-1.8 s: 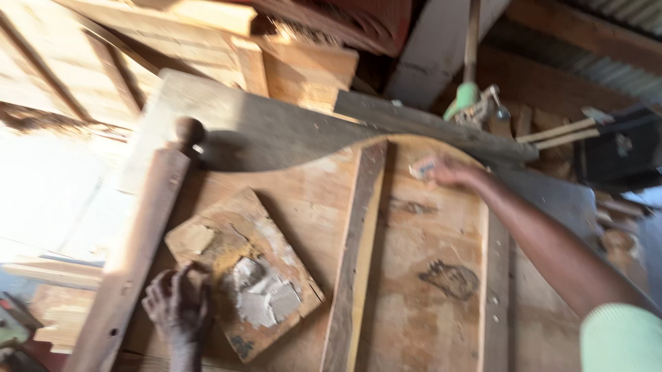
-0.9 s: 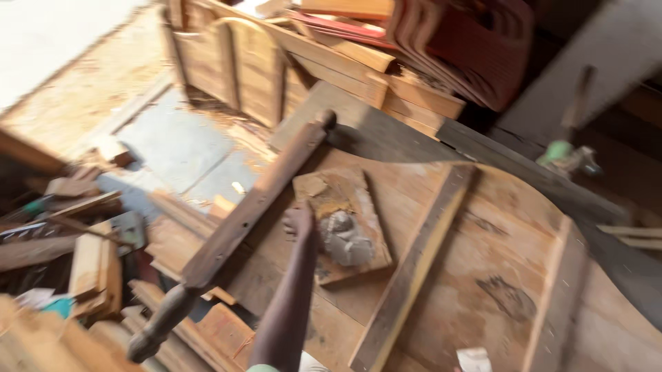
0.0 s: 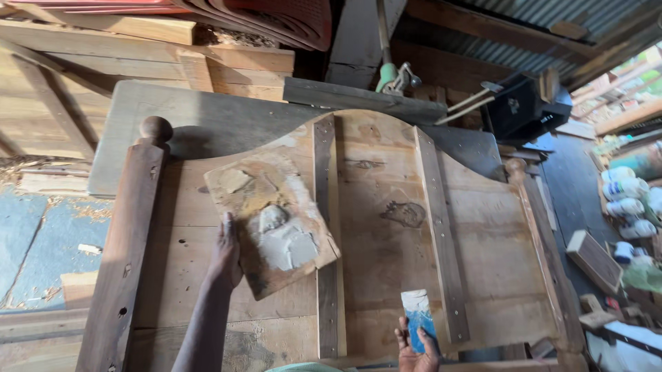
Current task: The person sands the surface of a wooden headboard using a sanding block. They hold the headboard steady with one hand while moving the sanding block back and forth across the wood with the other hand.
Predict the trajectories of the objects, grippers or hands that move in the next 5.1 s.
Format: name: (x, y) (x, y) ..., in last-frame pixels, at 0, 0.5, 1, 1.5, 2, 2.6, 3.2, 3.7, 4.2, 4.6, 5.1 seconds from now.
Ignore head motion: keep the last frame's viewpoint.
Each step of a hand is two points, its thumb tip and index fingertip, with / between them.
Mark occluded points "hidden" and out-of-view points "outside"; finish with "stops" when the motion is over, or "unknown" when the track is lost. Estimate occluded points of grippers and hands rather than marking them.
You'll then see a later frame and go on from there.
small wooden board with putty: (272, 222) (381, 251) (387, 236) stops
blue putty scraper: (420, 319) (448, 342) (409, 278) (311, 273) (158, 349) (137, 362) (106, 368) (101, 350) (90, 371) (110, 342) (138, 330)
left hand: (226, 218)/(239, 214) (347, 254)/(341, 242) (208, 339)/(165, 321) (256, 353)/(249, 342) outside outside outside outside outside stops
right hand: (425, 326)/(420, 309) (463, 350)/(448, 341) (421, 278)/(411, 276) (314, 280)/(306, 262) (165, 351)/(142, 352) (162, 366)/(123, 365) (122, 368)/(85, 354) (117, 349)/(75, 349) outside (113, 345)/(90, 346) (126, 340)/(127, 327)

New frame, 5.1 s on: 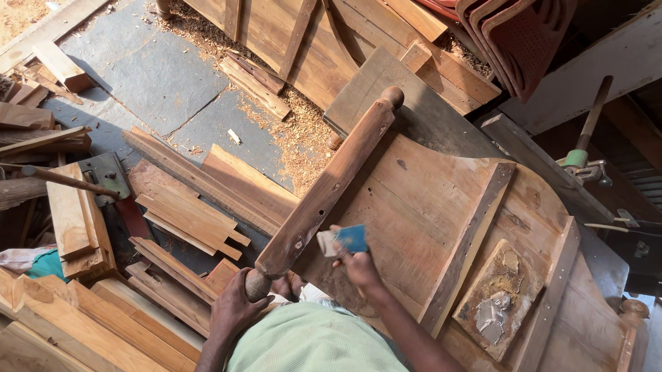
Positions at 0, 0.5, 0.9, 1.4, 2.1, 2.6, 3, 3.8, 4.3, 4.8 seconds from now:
blue putty scraper: (342, 241) (388, 197) (378, 215) (366, 188) (342, 183) (342, 205) (343, 177) (389, 128) (388, 122) (373, 168)
left hand: (273, 301)/(250, 270) (288, 288)/(265, 249) (286, 285)/(265, 248) (287, 282)/(264, 246) (287, 288)/(266, 250) (281, 284)/(262, 244) (283, 282)/(261, 243) (290, 280)/(268, 240) (287, 284)/(266, 246) (287, 278)/(266, 241)
right hand: (335, 243)/(332, 233) (398, 197)/(394, 195) (386, 222)/(385, 212) (375, 207)/(358, 181) (342, 188)/(342, 171) (350, 217)/(345, 206) (343, 188)/(345, 176) (391, 150)/(385, 125) (392, 120)/(391, 112) (379, 173)/(372, 172)

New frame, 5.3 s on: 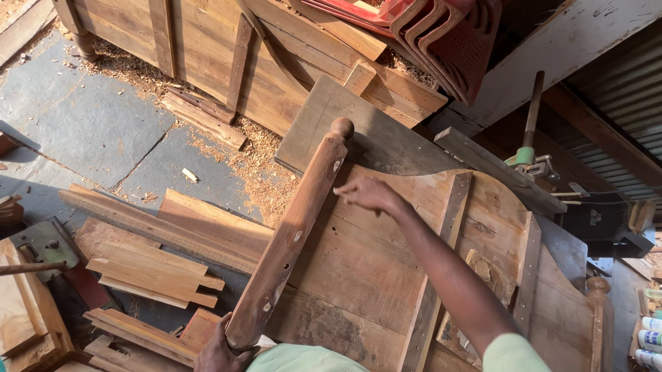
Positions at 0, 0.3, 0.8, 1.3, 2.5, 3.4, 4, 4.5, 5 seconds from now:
blue putty scraper: (340, 191) (331, 166) (363, 257) (438, 290) (400, 252) (362, 229) (395, 244) (383, 259) (397, 286)
left hand: (251, 354)/(225, 315) (252, 353)/(224, 314) (251, 357)/(223, 317) (241, 290)/(237, 280) (252, 273)/(247, 284) (250, 273)/(244, 283) (246, 278)/(240, 290) stops
right hand: (348, 199)/(337, 190) (330, 164)/(339, 170) (372, 255)/(355, 235) (432, 303)/(433, 281) (395, 267)/(399, 252) (351, 241)/(356, 225) (392, 251)/(396, 239) (381, 260)/(377, 258) (407, 275)/(396, 274)

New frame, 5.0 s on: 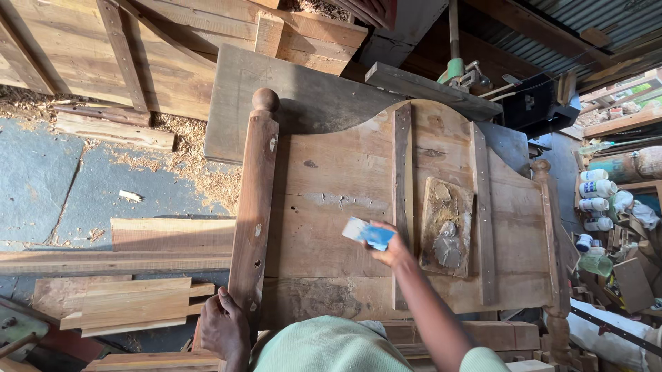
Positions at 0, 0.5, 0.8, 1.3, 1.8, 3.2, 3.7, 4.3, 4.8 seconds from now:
blue putty scraper: (368, 235) (395, 204) (389, 205) (328, 198) (299, 197) (383, 197) (381, 198) (381, 210) (385, 204)
right hand: (373, 222)/(364, 224) (389, 189)/(389, 193) (382, 190)/(385, 193) (323, 182)/(327, 185) (294, 182)/(294, 186) (375, 214)/(382, 192) (389, 224)/(378, 205) (383, 223)/(383, 198) (386, 214)/(382, 198)

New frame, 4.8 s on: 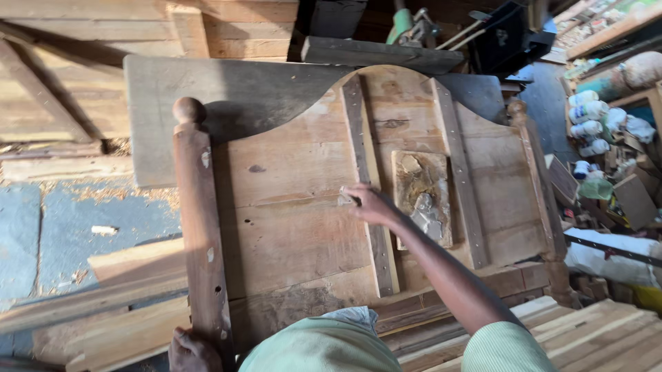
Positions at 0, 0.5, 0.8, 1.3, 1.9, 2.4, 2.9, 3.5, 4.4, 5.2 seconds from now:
blue putty scraper: (349, 197) (350, 201) (342, 198) (350, 209) (341, 188) (345, 209) (346, 202) (350, 227) (347, 213) (358, 200)
left hand: (175, 327)/(194, 328) (177, 327)/(194, 330) (179, 327)/(196, 330) (177, 329)/(194, 332) (167, 329)/(191, 329) (166, 332)/(191, 334) (167, 337)/(189, 339) (167, 335)/(192, 335) (166, 334)/(193, 334) (165, 329)/(190, 327)
right hand: (351, 208)/(345, 191) (357, 214)/(348, 205) (345, 215)/(337, 199) (348, 229)/(345, 207) (345, 196)/(342, 182) (343, 216)/(342, 204) (353, 212)/(347, 204) (358, 235)/(358, 237) (350, 223)/(347, 219) (352, 186)/(357, 184)

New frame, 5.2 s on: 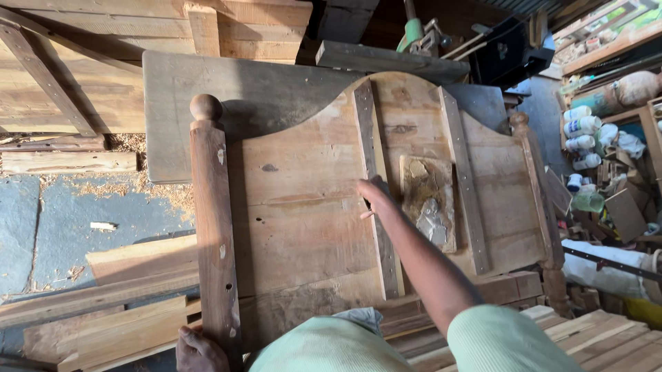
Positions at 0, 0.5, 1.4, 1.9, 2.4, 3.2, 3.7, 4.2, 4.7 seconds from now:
blue putty scraper: (366, 202) (319, 245) (420, 252) (452, 242) (446, 245) (438, 261) (389, 294) (372, 295) (357, 306)
left hand: (179, 322)/(201, 322) (183, 331)/(198, 335) (259, 324)/(248, 319) (420, 270)/(421, 245) (417, 260)/(421, 239) (382, 257)/(385, 240) (199, 312)/(194, 327) (193, 312)/(192, 312) (201, 310)/(208, 313)
right hand: (360, 187)/(365, 185) (320, 252)/(316, 248) (427, 259)/(424, 252) (456, 250)/(456, 242) (449, 255)/(445, 239) (435, 267)/(430, 263) (400, 291)/(384, 280) (385, 297)/(368, 283) (371, 300)/(351, 289)

